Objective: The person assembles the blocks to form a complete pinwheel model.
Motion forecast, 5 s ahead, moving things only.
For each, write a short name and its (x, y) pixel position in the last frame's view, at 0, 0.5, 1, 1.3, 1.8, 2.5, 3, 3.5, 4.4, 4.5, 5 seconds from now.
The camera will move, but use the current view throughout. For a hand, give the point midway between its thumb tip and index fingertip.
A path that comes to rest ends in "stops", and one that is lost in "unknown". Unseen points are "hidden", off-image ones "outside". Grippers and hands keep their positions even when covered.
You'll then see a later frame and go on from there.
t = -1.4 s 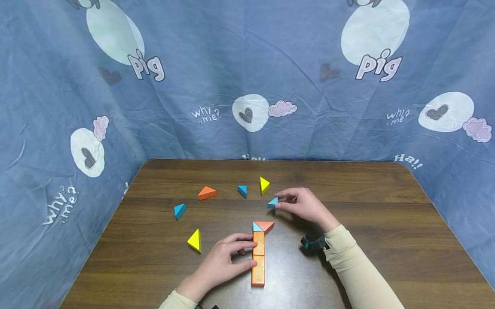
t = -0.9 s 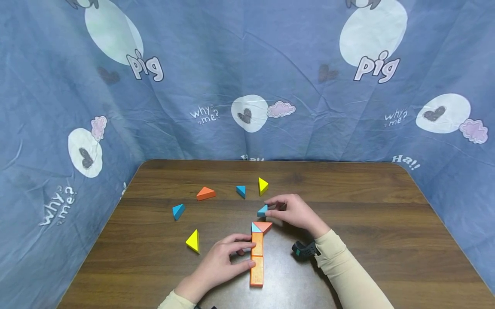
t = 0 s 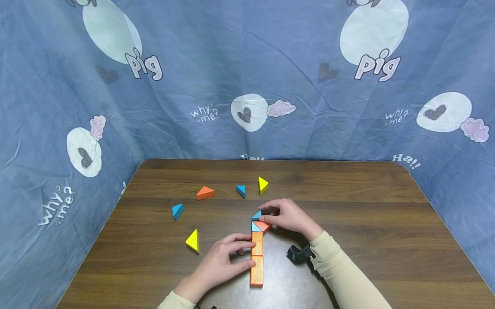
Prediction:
right hand: (252, 214) (252, 214) (252, 213) (252, 214) (252, 213) (255, 208) (262, 199) (265, 193) (262, 182) (261, 182) (254, 182)

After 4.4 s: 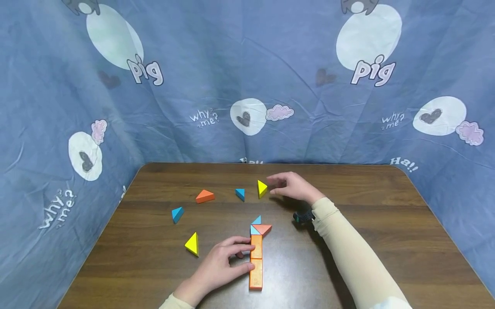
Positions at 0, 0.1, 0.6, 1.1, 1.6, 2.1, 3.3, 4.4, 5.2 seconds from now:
yellow triangle block: (261, 188) (261, 188) (262, 189) (263, 190) (262, 191) (262, 194) (257, 198) (252, 212) (253, 214)
right hand: (261, 185) (260, 185) (254, 185) (255, 187) (255, 188) (255, 191) (252, 194) (244, 207) (244, 208)

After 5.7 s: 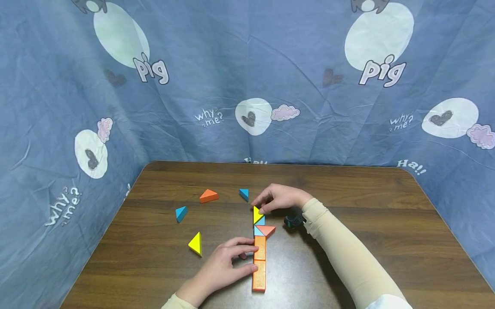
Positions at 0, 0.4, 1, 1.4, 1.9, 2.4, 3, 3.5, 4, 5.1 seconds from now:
right hand: (248, 209) (249, 210) (249, 207) (257, 201) (263, 233) (257, 251) (254, 254) stops

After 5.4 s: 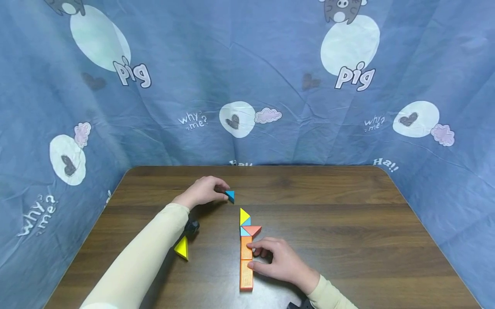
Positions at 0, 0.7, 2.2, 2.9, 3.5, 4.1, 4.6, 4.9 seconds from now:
small blue triangle block: (230, 196) (230, 195) (227, 204) (234, 216) (235, 219) stops
left hand: (222, 194) (223, 196) (219, 205) (225, 217) (226, 220) (227, 221) (227, 222) (226, 217)

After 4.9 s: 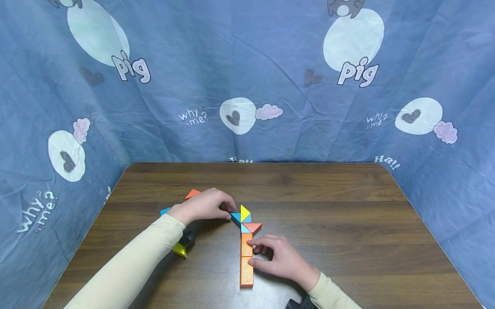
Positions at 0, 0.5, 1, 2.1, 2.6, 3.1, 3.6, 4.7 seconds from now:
orange triangle block: (193, 193) (193, 193) (193, 193) (194, 196) (194, 196) (195, 196) (196, 195) (206, 201)
left hand: (227, 214) (216, 198) (188, 190) (182, 192) (185, 195) (186, 196) (186, 195) (195, 201)

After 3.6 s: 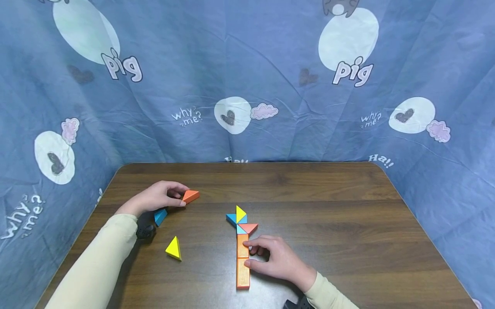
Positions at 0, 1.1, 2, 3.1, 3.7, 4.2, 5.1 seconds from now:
orange triangle block: (190, 197) (201, 202) (214, 218) (219, 223) (220, 224) (223, 224) (226, 223)
left hand: (180, 196) (190, 203) (205, 218) (210, 223) (207, 224) (209, 225) (212, 226)

